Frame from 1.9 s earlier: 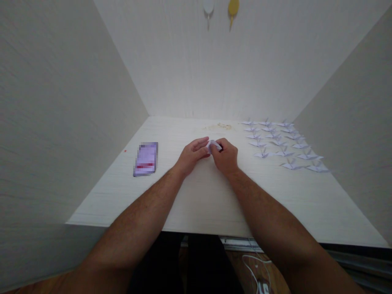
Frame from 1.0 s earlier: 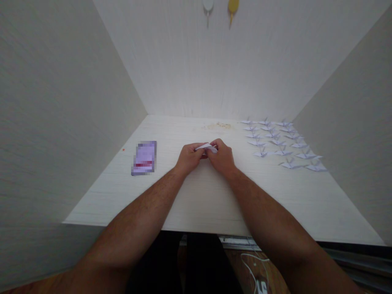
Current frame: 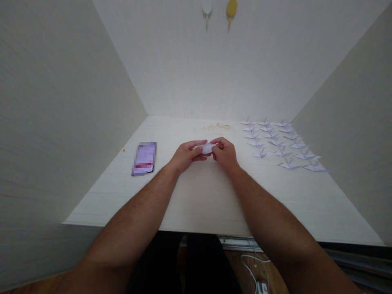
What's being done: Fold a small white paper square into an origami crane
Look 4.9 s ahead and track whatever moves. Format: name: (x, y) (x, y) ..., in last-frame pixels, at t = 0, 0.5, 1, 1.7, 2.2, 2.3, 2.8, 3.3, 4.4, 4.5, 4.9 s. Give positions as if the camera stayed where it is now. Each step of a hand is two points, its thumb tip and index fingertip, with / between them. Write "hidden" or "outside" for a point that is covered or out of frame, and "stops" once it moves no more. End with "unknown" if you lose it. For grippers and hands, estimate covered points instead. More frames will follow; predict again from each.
right hand: (214, 149)/(211, 145) (209, 146)/(207, 145) (205, 153)/(205, 145) (208, 151)/(209, 146) (207, 150)/(209, 148) (206, 150)/(210, 149) (210, 146)/(210, 147) stops

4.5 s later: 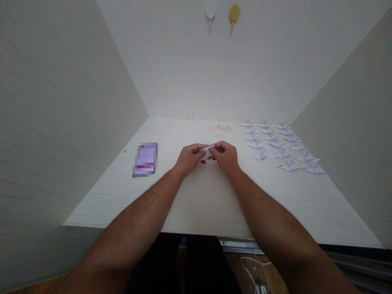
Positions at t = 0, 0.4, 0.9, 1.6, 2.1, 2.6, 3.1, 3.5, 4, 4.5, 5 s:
left hand: (209, 151)/(210, 147) (208, 147)/(209, 149) (208, 149)/(208, 155) (208, 148)/(208, 153) (207, 147)/(208, 151) (208, 148)/(208, 150) (209, 149)/(210, 153) (209, 152)/(209, 155) (208, 150)/(204, 155) stops

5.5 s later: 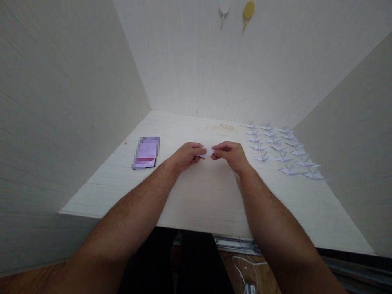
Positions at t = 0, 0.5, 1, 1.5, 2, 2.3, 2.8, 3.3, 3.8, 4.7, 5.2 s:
right hand: (213, 152)/(213, 149) (214, 149)/(213, 145) (213, 147)/(215, 148) (213, 146)/(215, 149) (214, 144)/(215, 148) (215, 144)/(215, 147) (213, 145)/(216, 147) (213, 147)/(214, 149) stops

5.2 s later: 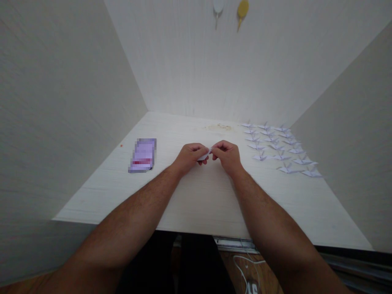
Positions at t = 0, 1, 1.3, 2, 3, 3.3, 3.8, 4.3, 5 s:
folded white origami paper: (206, 154) (208, 148) (208, 150) (211, 148) (210, 149) (208, 149) (207, 153) (210, 149) (209, 146)
right hand: (211, 149)/(213, 151) (212, 145)/(214, 148) (209, 147)/(211, 150) (209, 147)/(213, 149) (215, 141)/(217, 150) (212, 143)/(212, 148) (210, 145)/(212, 152) (213, 143)/(215, 149) (209, 145)/(215, 149)

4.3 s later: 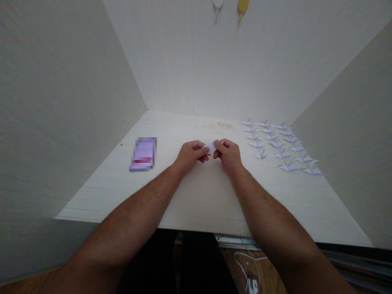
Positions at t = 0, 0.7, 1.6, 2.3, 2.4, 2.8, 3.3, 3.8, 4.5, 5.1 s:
left hand: (212, 148)/(207, 151) (209, 144)/(208, 147) (209, 144)/(206, 146) (208, 143)/(205, 145) (207, 142)/(204, 146) (209, 143)/(206, 147) (209, 149)/(207, 145) stops
right hand: (213, 141)/(216, 147) (210, 143)/(216, 147) (211, 146)/(215, 145) (208, 148)/(210, 146) (208, 147)/(211, 147) (210, 146)/(213, 142) (208, 149)/(212, 148) (210, 150)/(210, 149) (210, 151)/(210, 151) (209, 146)/(212, 147)

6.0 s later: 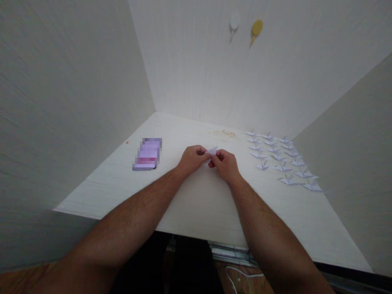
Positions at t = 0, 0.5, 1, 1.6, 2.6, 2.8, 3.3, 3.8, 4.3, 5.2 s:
left hand: (211, 155)/(208, 157) (211, 155)/(208, 157) (208, 150)/(207, 153) (210, 150)/(206, 152) (212, 151)/(206, 153) (212, 152)/(207, 153) (210, 150)/(210, 146) stops

